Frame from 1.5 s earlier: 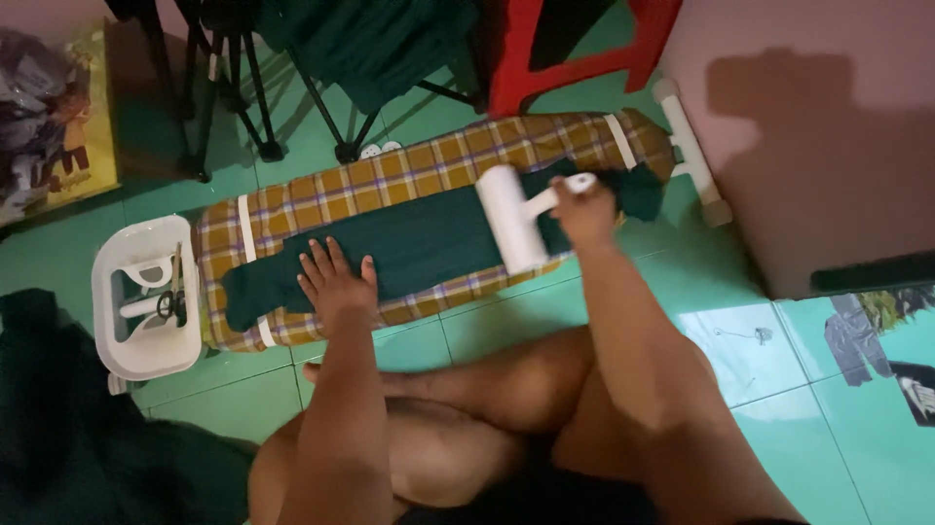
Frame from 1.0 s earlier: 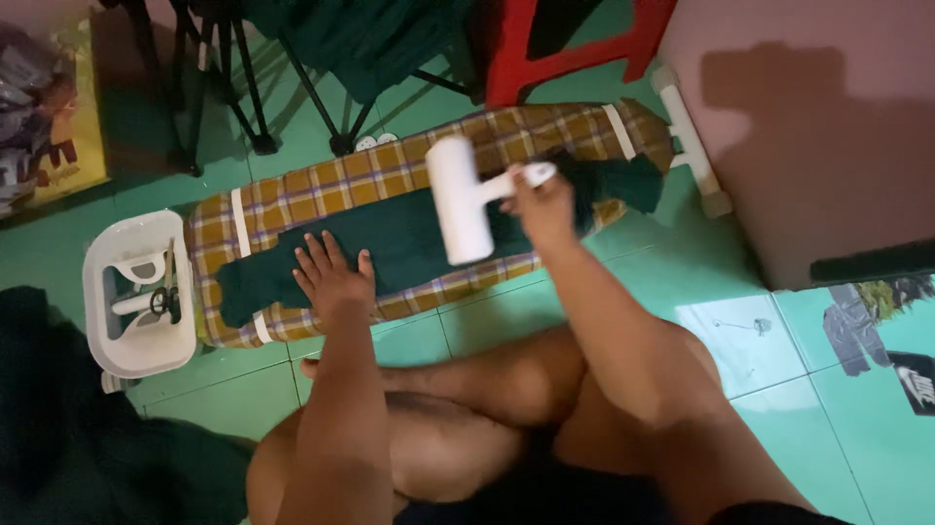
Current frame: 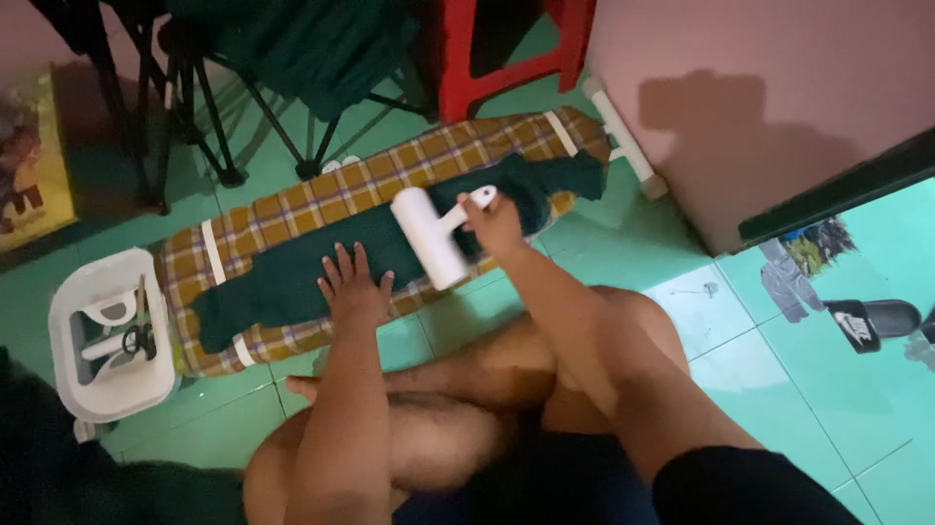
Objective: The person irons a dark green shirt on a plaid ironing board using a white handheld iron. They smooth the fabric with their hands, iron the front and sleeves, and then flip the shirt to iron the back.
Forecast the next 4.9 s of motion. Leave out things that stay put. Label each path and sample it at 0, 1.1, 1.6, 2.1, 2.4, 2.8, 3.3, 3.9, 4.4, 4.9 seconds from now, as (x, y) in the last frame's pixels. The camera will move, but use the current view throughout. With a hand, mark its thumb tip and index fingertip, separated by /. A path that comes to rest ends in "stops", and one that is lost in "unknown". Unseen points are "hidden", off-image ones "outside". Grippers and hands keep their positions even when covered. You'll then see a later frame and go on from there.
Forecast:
white lint roller: (437, 233) (401, 245) (532, 188) (428, 234) (486, 214) (445, 208) (533, 185) (454, 219) (434, 213) (420, 237)
right hand: (462, 200)/(467, 209) (413, 223)/(419, 213) (544, 168)/(554, 168) (461, 207)/(469, 204) (517, 183)/(514, 184) (486, 184)/(493, 186) (549, 156)/(554, 165) (486, 186)/(487, 196) (461, 179)/(463, 173) (437, 216)/(439, 212)

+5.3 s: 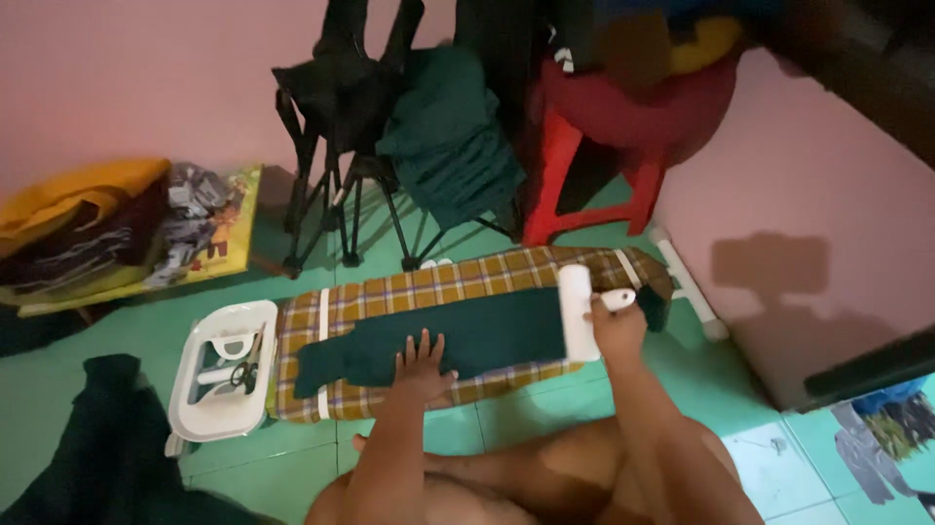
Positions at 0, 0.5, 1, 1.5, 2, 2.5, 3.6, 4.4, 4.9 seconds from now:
white lint roller: (584, 311) (504, 329) (550, 320) (574, 285) (522, 326) (518, 317) (571, 315) (557, 317) (534, 322)
left hand: (455, 372)/(438, 334) (433, 375)/(389, 351) stops
right hand: (592, 301)/(606, 305) (529, 312)/(528, 323) (574, 295)/(582, 304) (595, 279)/(597, 283) (543, 302)/(549, 308) (550, 296)/(550, 302) (593, 296)/(607, 300) (578, 298)/(587, 301) (563, 300)/(569, 309)

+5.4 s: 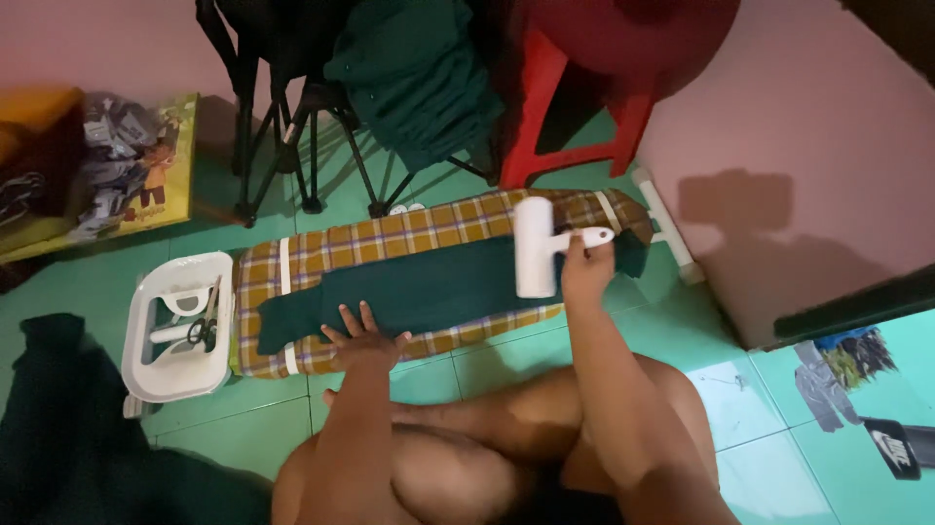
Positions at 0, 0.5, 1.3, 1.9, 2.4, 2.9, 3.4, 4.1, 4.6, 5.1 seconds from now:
white lint roller: (542, 248) (549, 270) (531, 276) (460, 303) (520, 274) (529, 275) (492, 288) (497, 296) (503, 287) (543, 269)
right hand: (572, 237)/(578, 237) (574, 245)/(585, 250) (561, 252)/(569, 257) (491, 280)/(491, 283) (547, 251)/(554, 259) (555, 249)/(570, 250) (509, 271)/(519, 271) (522, 271)/(526, 272) (535, 262)/(538, 266) (562, 249)/(573, 251)

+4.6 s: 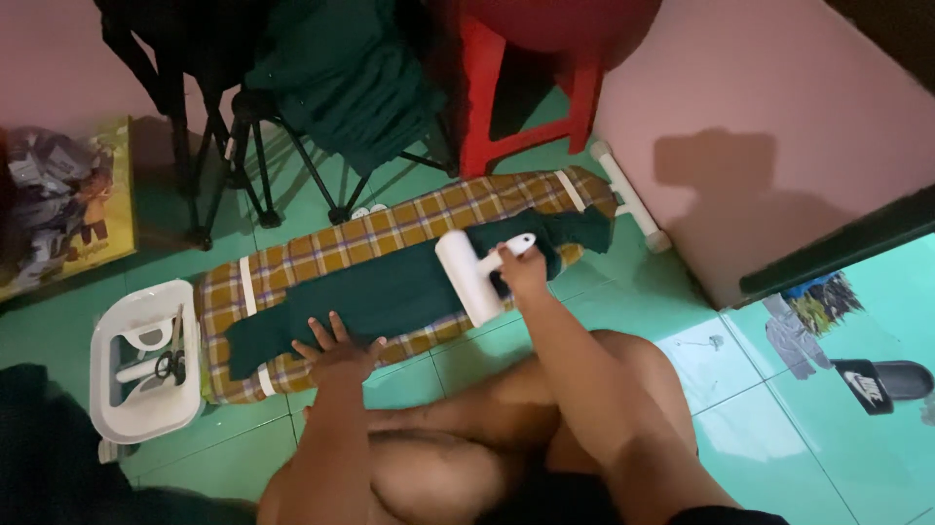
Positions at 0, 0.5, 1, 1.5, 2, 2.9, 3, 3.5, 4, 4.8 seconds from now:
white lint roller: (475, 274) (510, 252) (524, 249) (514, 254) (511, 258) (513, 238) (505, 216) (410, 291) (395, 285) (403, 294)
left hand: (382, 333)/(330, 316) (384, 337)/(331, 316) (381, 335)/(332, 314) (379, 332)/(331, 312) (378, 335)/(328, 313) (401, 347)/(367, 317) (416, 356)/(391, 330) (427, 322)/(428, 320) (401, 311)/(391, 303) (396, 302)/(390, 294)
right hand: (503, 245)/(507, 248) (527, 229)/(538, 230) (545, 223)/(548, 224) (532, 225)/(538, 229) (527, 234)/(544, 233) (524, 221)/(541, 224) (524, 215)/(535, 221) (430, 315)/(426, 317) (479, 275)/(480, 241) (474, 260)/(480, 222)

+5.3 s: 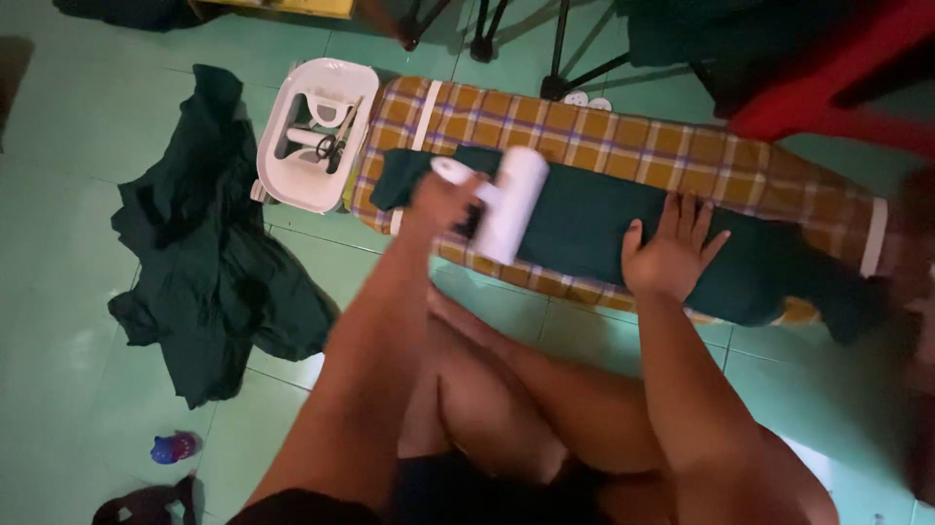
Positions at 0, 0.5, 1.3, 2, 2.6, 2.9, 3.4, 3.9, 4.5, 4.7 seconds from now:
white lint roller: (503, 201) (538, 183) (523, 189) (460, 184) (475, 186) (479, 180) (447, 181) (558, 212) (467, 191) (517, 197)
left hand: (479, 182)/(474, 189) (509, 156)/(506, 165) (490, 170)/(492, 183) (444, 171)/(428, 174) (452, 164)/(449, 180) (450, 161)/(455, 174) (424, 162)/(426, 179) (524, 189)/(526, 200) (438, 178)/(440, 187) (482, 179)/(485, 185)

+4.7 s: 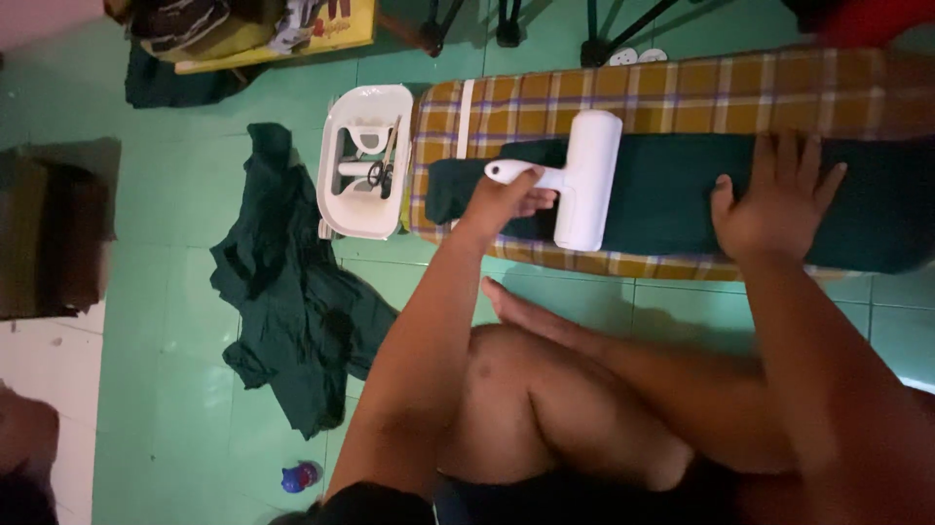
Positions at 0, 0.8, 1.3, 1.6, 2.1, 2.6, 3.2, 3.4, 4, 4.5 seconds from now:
white lint roller: (577, 181) (594, 196) (533, 186) (582, 196) (542, 176) (515, 183) (593, 198) (511, 190) (404, 173) (397, 192)
left hand: (536, 171)/(539, 176) (558, 179)/(563, 188) (494, 176)/(490, 181) (549, 175)/(545, 183) (503, 167)/(501, 170) (487, 166)/(482, 173) (559, 177)/(553, 181) (480, 177)/(473, 186) (367, 178)/(378, 188) (358, 191)/(371, 201)

